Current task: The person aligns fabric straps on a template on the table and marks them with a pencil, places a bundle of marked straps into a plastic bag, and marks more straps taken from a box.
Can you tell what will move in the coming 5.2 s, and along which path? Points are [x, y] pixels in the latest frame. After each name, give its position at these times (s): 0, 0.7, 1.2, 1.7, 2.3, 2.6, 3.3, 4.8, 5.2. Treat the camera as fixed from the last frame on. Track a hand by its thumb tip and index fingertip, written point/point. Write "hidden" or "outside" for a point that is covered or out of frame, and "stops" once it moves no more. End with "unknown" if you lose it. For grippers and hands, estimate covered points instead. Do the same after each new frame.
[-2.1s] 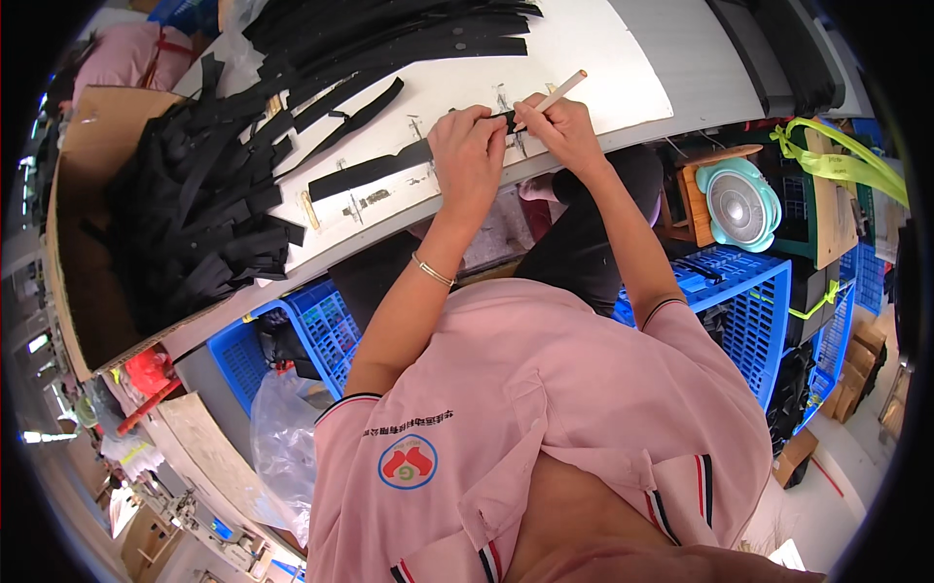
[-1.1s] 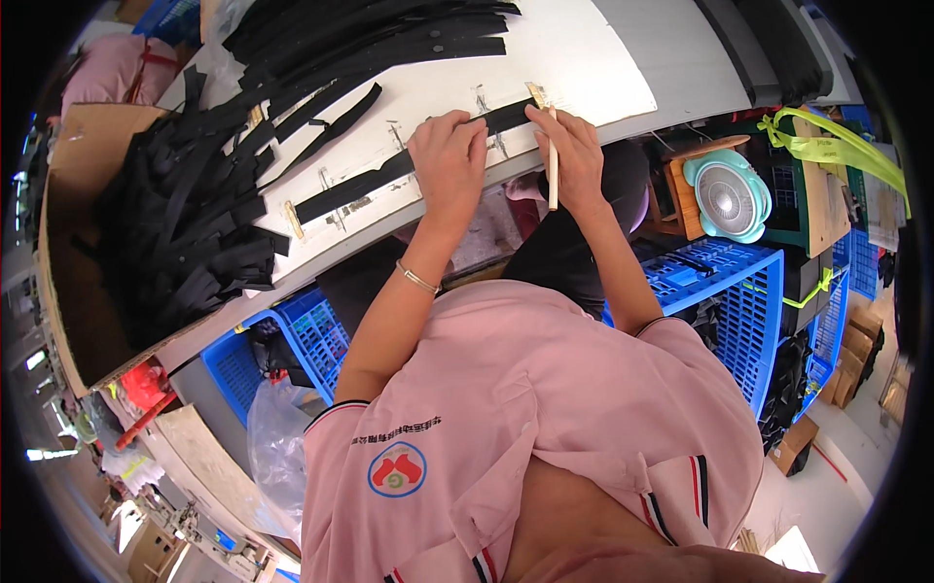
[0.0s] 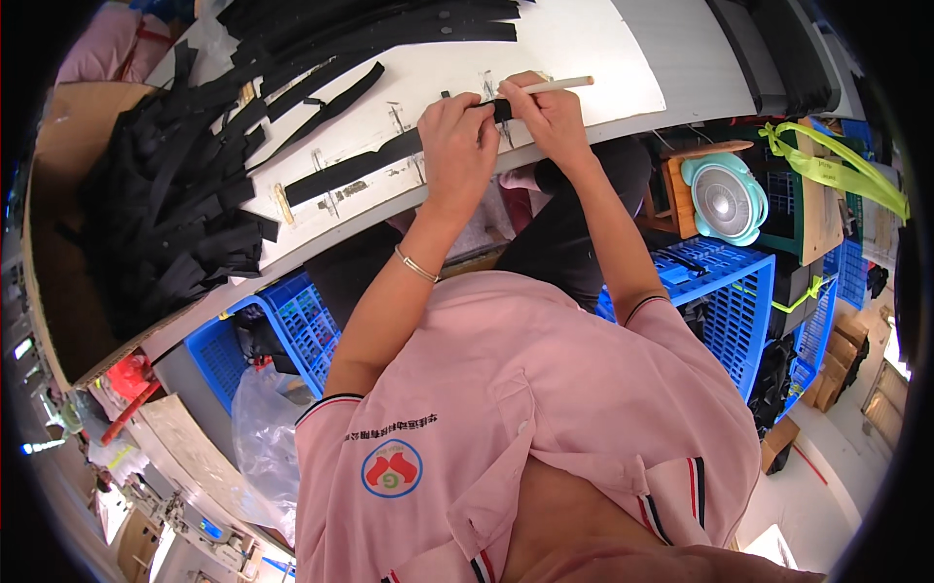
white marking pencil: [552, 86] [560, 94] [510, 77] [535, 151] [563, 147] [504, 156] [378, 147] [463, 107] [461, 112]
black fabric strap: [412, 143] [412, 138] [369, 75] [410, 67] stops
black fabric strap: [295, 137] [286, 141] [341, 163] [379, 154] [393, 150] [378, 158] [396, 152] [387, 154] [396, 148]
left hand: [488, 121]/[488, 110] [390, 100]/[379, 81] [442, 136]/[440, 120] [473, 133]/[470, 107] [361, 209]/[322, 186] [360, 208]/[321, 186] [365, 205]/[327, 185] [407, 169]/[397, 152] [411, 157]/[405, 148]
right hand: [503, 90]/[501, 95] [515, 86]/[505, 91] [478, 65]/[488, 54] [513, 137]/[513, 115] [540, 128]/[541, 107] [461, 128]/[450, 106] [339, 165]/[343, 160] [424, 112]/[422, 123] [422, 119]/[426, 130]

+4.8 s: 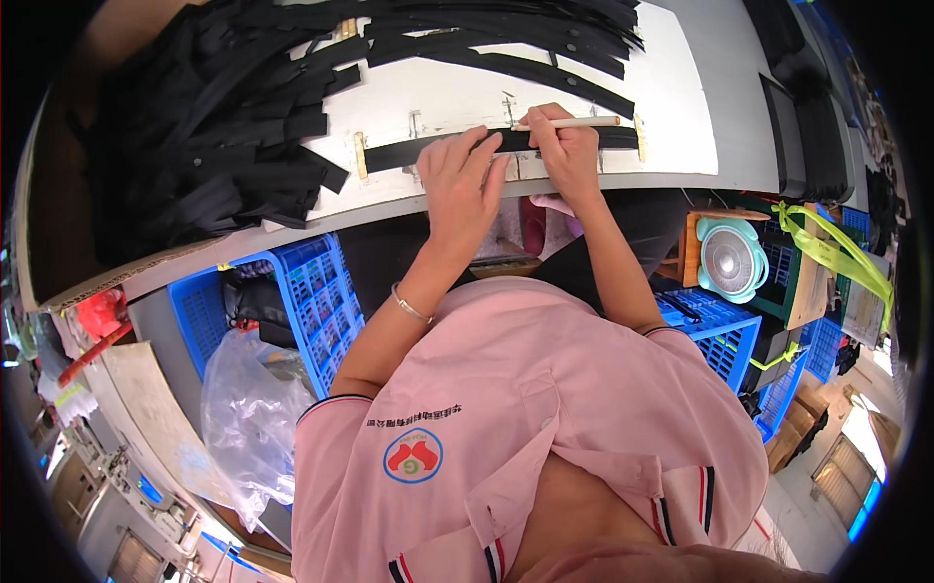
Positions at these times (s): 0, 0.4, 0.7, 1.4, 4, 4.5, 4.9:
white marking pencil: [569, 122] [565, 125] [561, 126] [650, 127] outside outside outside
bundle of black straps: [504, 22] [504, 22] [504, 22] [504, 22] outside outside outside
left hand: [501, 161]/[498, 141] [504, 151]/[502, 140] [504, 151]/[502, 141] [511, 151]/[512, 141] outside outside outside
right hand: [533, 114]/[523, 123] [530, 119]/[525, 130] [524, 124]/[520, 136] [619, 114]/[605, 127] outside outside outside

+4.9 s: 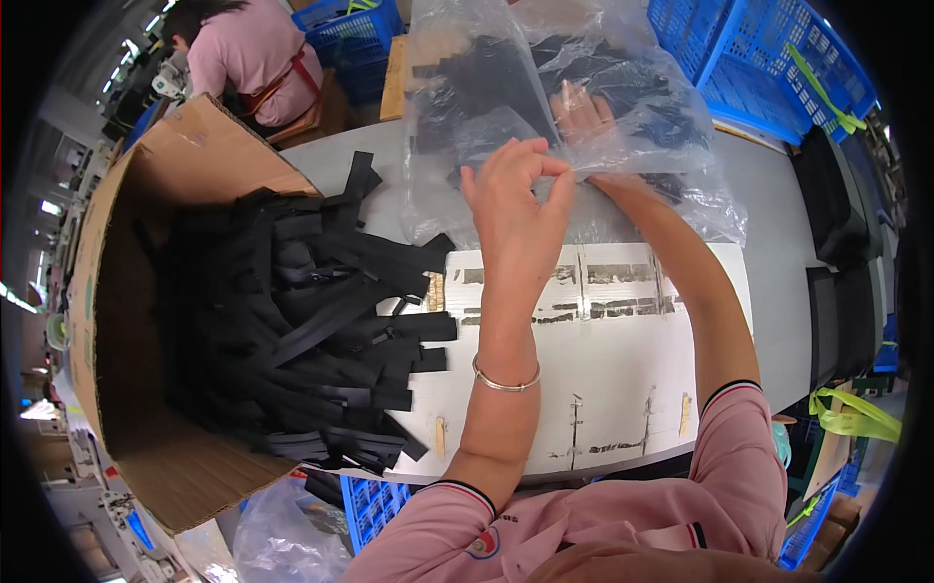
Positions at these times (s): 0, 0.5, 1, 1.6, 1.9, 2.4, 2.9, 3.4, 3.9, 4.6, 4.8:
white marking pencil: [566, 105] [575, 104] [572, 55] [620, 106] [589, 71] [599, 65] [609, 197] [652, 290] [477, 389] [381, 439] [377, 414]
bundle of black straps: [598, 105] [597, 97] [547, 73] [568, 94] [547, 88] [543, 78] [566, 97] [566, 97] hidden hidden hidden
left hand: [569, 174]/[560, 175] [557, 184]/[549, 184] [567, 195]/[559, 196] [568, 192]/[560, 195] [562, 200]/[555, 203] [561, 180]/[556, 177] [541, 139]/[507, 110] outside outside outside [411, 525]/[386, 521]
right hand: [562, 128]/[555, 94] [581, 122]/[559, 85] [578, 59]/[556, 29] [615, 129]/[603, 79] [597, 77]/[581, 46] [588, 72]/[578, 36] [596, 218]/[591, 158] [617, 299]/[608, 280] [430, 398]/[435, 393] [373, 457]/[357, 426] [376, 432]/[359, 413]

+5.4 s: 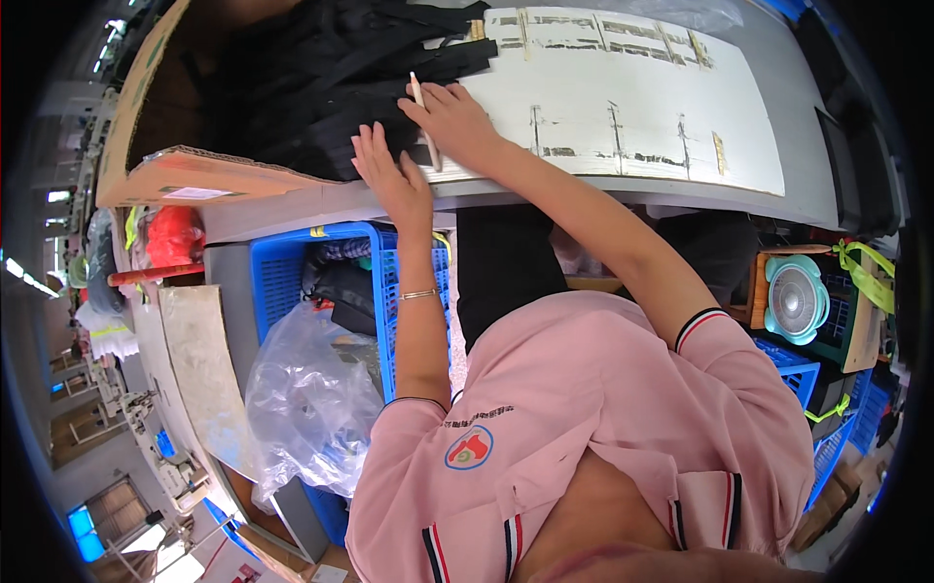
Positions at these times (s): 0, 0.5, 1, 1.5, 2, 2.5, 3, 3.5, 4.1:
white marking pencil: [425, 121] [524, 122] [493, 130] [590, 145] [673, 187] [717, 191] [727, 190] [606, 119] [586, 129]
black fabric strap: hidden hidden [397, 112] [483, 117] [581, 137] [600, 134] stops
left hand: [403, 154]/[377, 123] [422, 155]/[404, 130] [455, 143]/[453, 127] [464, 148]/[456, 120] [595, 194]/[588, 145] [576, 174]/[550, 128] [551, 182]/[520, 138] stops
right hand: [423, 133]/[404, 100] [501, 136]/[498, 96] [489, 132]/[477, 114] [584, 141]/[575, 125] [662, 175]/[674, 151] [701, 174]/[710, 154] [713, 171]/[718, 152] [575, 112]/[560, 112] [555, 123]/[546, 127]

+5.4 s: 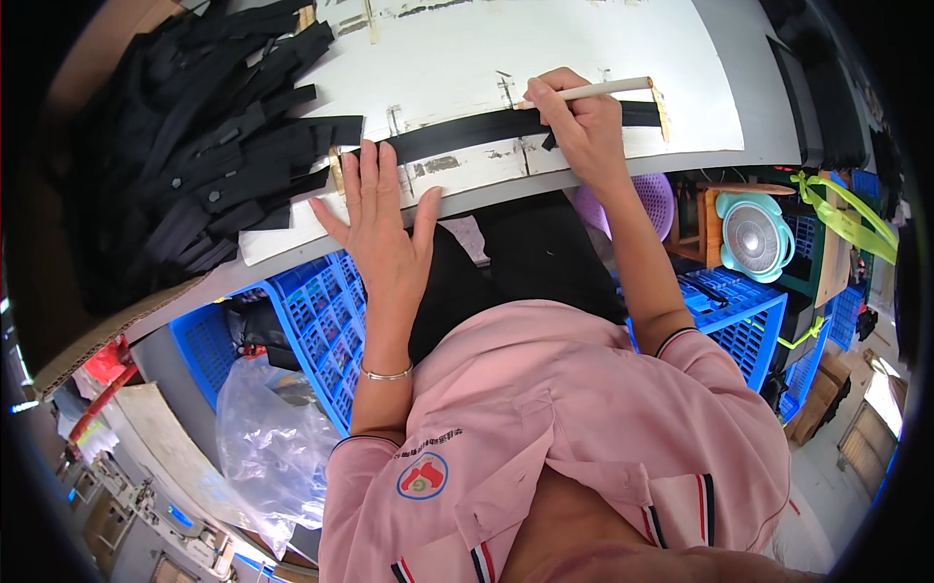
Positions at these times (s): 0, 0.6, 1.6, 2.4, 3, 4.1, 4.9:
white marking pencil: [587, 92] [571, 92] [681, 99] [660, 101] [686, 112] [676, 105] [620, 167]
black fabric strap: [504, 124] [506, 125] [525, 119] [512, 119] [515, 123] [509, 42] [509, 42]
left hand: [434, 194]/[384, 149] [498, 146]/[493, 123] [491, 139]/[490, 130] [589, 123]/[588, 115] [576, 162]/[572, 123] [343, 108]/[342, 99] [594, 112]/[602, 91]
right hand: [533, 85]/[526, 95] [520, 90]/[521, 101] [640, 83]/[627, 93] [621, 89]/[612, 101] [653, 94]/[642, 105] [644, 85]/[632, 91] [605, 137]/[607, 112]

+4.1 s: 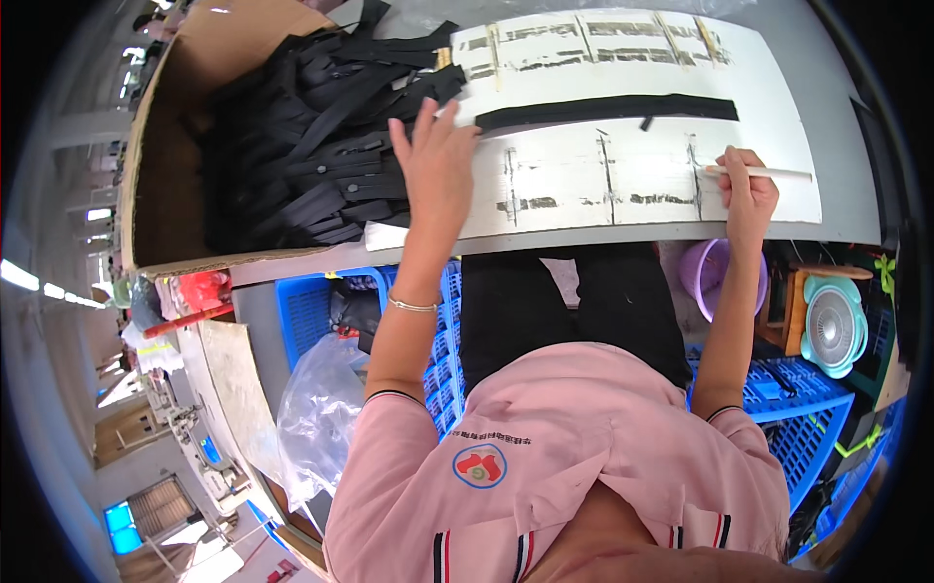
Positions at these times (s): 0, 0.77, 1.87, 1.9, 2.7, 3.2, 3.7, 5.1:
white marking pencil: [756, 172] [701, 229] [748, 234] [749, 233] [573, 157] [577, 160] [601, 165] [661, 162]
black fabric strap: hidden [564, 182] [606, 172] [605, 172] [608, 173] [605, 174] [596, 173] [608, 171]
left hand: [471, 140]/[471, 132] [682, 174]/[689, 154] [535, 222]/[510, 185] [534, 220]/[509, 184] [536, 218]/[513, 185] [537, 219]/[511, 185] [532, 221]/[511, 188] [608, 213]/[598, 178]
right hand: [728, 151]/[718, 156] [691, 198]/[694, 175] [738, 201]/[738, 184] [738, 201]/[738, 184] [531, 157]/[529, 159] [532, 163]/[532, 170] [553, 170]/[548, 183] [628, 162]/[622, 174]

